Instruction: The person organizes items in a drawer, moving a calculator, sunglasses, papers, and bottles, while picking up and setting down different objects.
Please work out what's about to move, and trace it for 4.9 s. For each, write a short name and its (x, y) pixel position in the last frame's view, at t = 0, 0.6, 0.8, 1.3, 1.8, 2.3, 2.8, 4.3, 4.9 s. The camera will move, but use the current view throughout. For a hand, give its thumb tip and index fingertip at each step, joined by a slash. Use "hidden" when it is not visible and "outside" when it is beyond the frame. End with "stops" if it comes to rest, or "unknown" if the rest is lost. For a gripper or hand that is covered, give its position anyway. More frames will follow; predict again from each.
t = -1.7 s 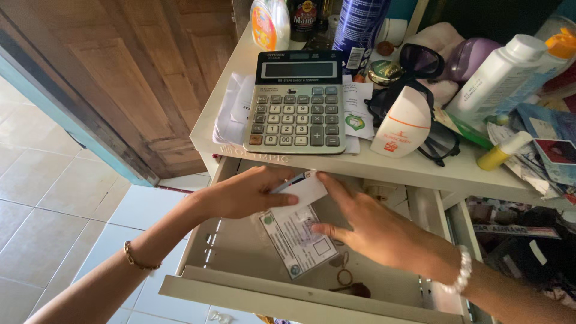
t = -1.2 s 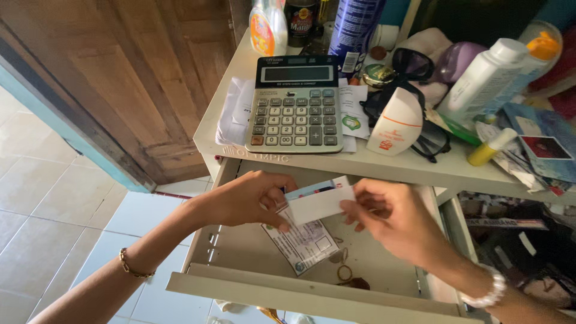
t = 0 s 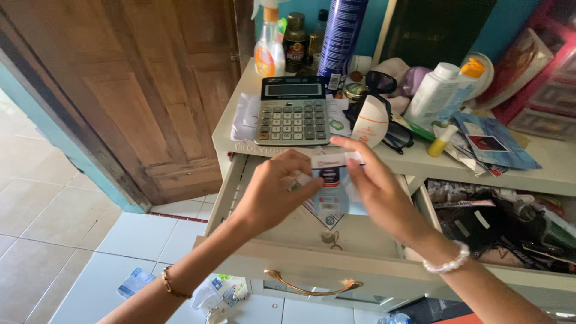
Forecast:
white ID card with purple stamp: (322, 207) (296, 205) (285, 203) (268, 181) (257, 177) (253, 177) (272, 193) (226, 177) (231, 182)
light blue and white paper packet: (338, 183) (169, 149) hidden hidden hidden hidden hidden hidden hidden
silver coin: (328, 238) (328, 238) (328, 238) (328, 238) (323, 222) (319, 204) (289, 164) hidden hidden
small blue portrait photo: hidden hidden hidden (276, 184) (276, 184) (276, 184) (276, 184) (276, 184) (264, 173)
left hand: (321, 185)/(312, 178) (283, 194)/(287, 179) (271, 190)/(277, 185) (269, 175)/(269, 171) (255, 174)/(253, 173) (253, 173)/(251, 169) (271, 189)/(270, 181) (210, 173)/(215, 167) (220, 179)/(224, 171)
right hand: (346, 167)/(330, 148) (194, 131)/(202, 105) (221, 150)/(227, 142) (331, 236)/(310, 212) (335, 231)/(324, 228) (323, 205)/(327, 199) (291, 168)/(297, 161) (318, 197)/(304, 185) (282, 200)/(284, 195)

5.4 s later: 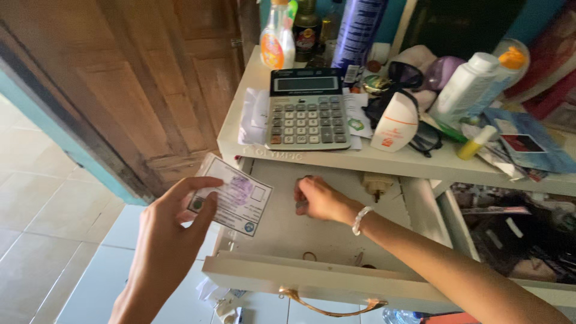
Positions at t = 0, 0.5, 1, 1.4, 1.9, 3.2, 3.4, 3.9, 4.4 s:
white ID card with purple stamp: (230, 196) (266, 219) (283, 226) (280, 229) (284, 227) (274, 228) (275, 228) (236, 190) (223, 181)
beige plug adapter: (377, 184) (377, 184) (377, 184) (372, 186) (364, 214) hidden hidden hidden hidden
round brown cap: (368, 267) (368, 267) (368, 267) (368, 267) (368, 267) (368, 267) (359, 262) (285, 203) (285, 203)
left hand: (215, 196)/(218, 180) (260, 219)/(259, 200) (284, 232)/(276, 216) (281, 236)/(269, 217) (282, 228)/(268, 210) (276, 230)/(266, 213) (276, 237)/(267, 213) (232, 221)/(226, 194) (220, 240)/(216, 184)
right hand: (297, 212)/(299, 196) (229, 169)/(240, 151) (373, 255)/(379, 238) (374, 208)/(370, 180) (341, 247)/(346, 222) (398, 263)/(387, 266) (371, 263)/(352, 260) (341, 233)/(339, 237) (308, 182)/(311, 174)

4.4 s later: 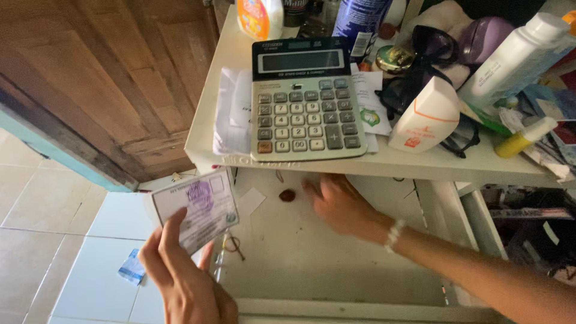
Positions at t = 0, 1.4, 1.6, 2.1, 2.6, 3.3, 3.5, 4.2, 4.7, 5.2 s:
white ID card with purple stamp: (195, 210) (185, 227) (185, 225) (187, 226) (184, 237) (206, 239) (208, 236) (218, 231) (216, 241) (223, 246)
blue booklet with white label: (551, 112) (551, 112) (551, 112) (551, 112) (551, 112) (551, 112) (551, 112) outside outside (348, 200)
small white paper slip: (251, 200) (251, 200) (251, 200) (259, 250) hidden hidden hidden hidden hidden hidden
left hand: (197, 290)/(185, 216) (203, 289)/(169, 226) (203, 291)/(171, 225) (203, 292)/(173, 226) (198, 293)/(164, 236) (209, 281)/(184, 228) (210, 279)/(188, 226) (203, 266)/(197, 216) (207, 277)/(196, 226) (210, 274)/(204, 233)
right hand: (307, 191)/(310, 178) (270, 175)/(267, 165) (271, 190)/(258, 174) (282, 254)/(283, 248) (344, 270)/(342, 262) outside outside outside outside (407, 224)/(371, 196)

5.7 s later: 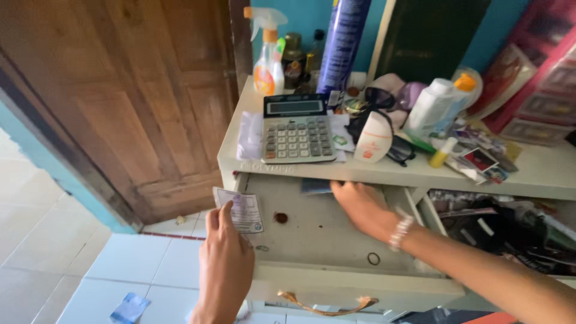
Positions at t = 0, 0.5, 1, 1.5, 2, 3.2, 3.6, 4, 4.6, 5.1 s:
white ID card with purple stamp: (239, 211) (257, 228) (259, 226) (259, 228) (219, 193) (231, 199) (228, 208) (220, 212) (217, 192) (224, 190)
blue booklet with white label: (320, 186) (268, 180) (264, 180) (282, 184) (284, 187) (307, 219) (337, 218) (344, 227) (303, 191) (296, 187)
rusty nail: (249, 237) (249, 237) (249, 237) (249, 237) (249, 237) (313, 239) (336, 236) (359, 232) stops
left hand: (237, 239)/(229, 205) (240, 237)/(244, 224) (238, 235)/(241, 223) (237, 238)/(240, 226) (231, 237)/(215, 196) (220, 241)/(220, 202) (213, 255)/(218, 212) (206, 249)/(210, 218) (216, 240)/(212, 200) (223, 243)/(215, 195)
right hand: (354, 208)/(334, 189) (297, 194)/(278, 173) (284, 187)/(274, 173) (273, 178)/(264, 167) (280, 194)/(262, 181) (312, 234)/(289, 239) (339, 227)/(318, 232) (373, 221)/(335, 215) (312, 206)/(286, 190) (298, 199)/(280, 185)

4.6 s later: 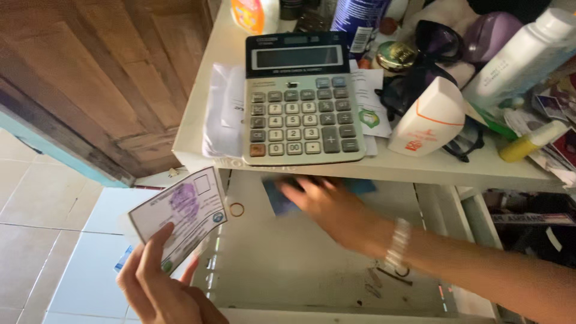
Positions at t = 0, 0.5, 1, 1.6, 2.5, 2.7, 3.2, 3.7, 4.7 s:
white ID card with purple stamp: (178, 217) (187, 218) (182, 219) (189, 223) (239, 238) (240, 239) (234, 249) (236, 249) (230, 238)
blue booklet with white label: (311, 193) (301, 181) (288, 216) (378, 246) (371, 214) (384, 262) (357, 257) (352, 274) (546, 303)
black hair tie: (401, 269) (401, 269) (401, 269) (401, 269) (401, 269) (396, 275) (381, 289) (367, 303) hidden
left hand: (180, 293)/(168, 236) (189, 303)/(171, 231) (194, 303)/(165, 233) (190, 306)/(170, 233) (211, 272)/(229, 232) (222, 263)/(229, 234) (222, 271)/(222, 246) (223, 273)/(225, 244) (209, 269)/(229, 230)
right hand: (323, 217)/(286, 192) (304, 200)/(279, 178) (289, 231)/(276, 228) (389, 258)/(335, 258) (407, 220)/(371, 198) (397, 248)/(371, 229) (362, 249)/(352, 244) (347, 270)/(356, 258) (539, 311)/(514, 269)

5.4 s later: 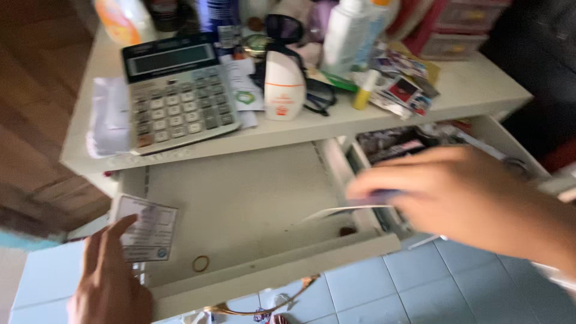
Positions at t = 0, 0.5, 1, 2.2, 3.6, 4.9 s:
white ID card with purple stamp: (144, 229) (144, 233) (151, 244) (209, 225) (179, 240) (159, 210)
blue booklet with white label: (364, 205) (267, 229) (283, 208) (278, 213) (300, 228) (293, 228)
left hand: (119, 277)/(127, 219) (121, 277)/(128, 231) (141, 278)/(137, 241) (184, 225)/(204, 200) (159, 247)/(164, 218) (129, 229)/(130, 204)
right hand: (399, 206)/(369, 198) (270, 211)/(249, 207) (292, 213)/(284, 205) (267, 217)/(269, 192) (281, 216)/(282, 208) (281, 228)/(276, 221)

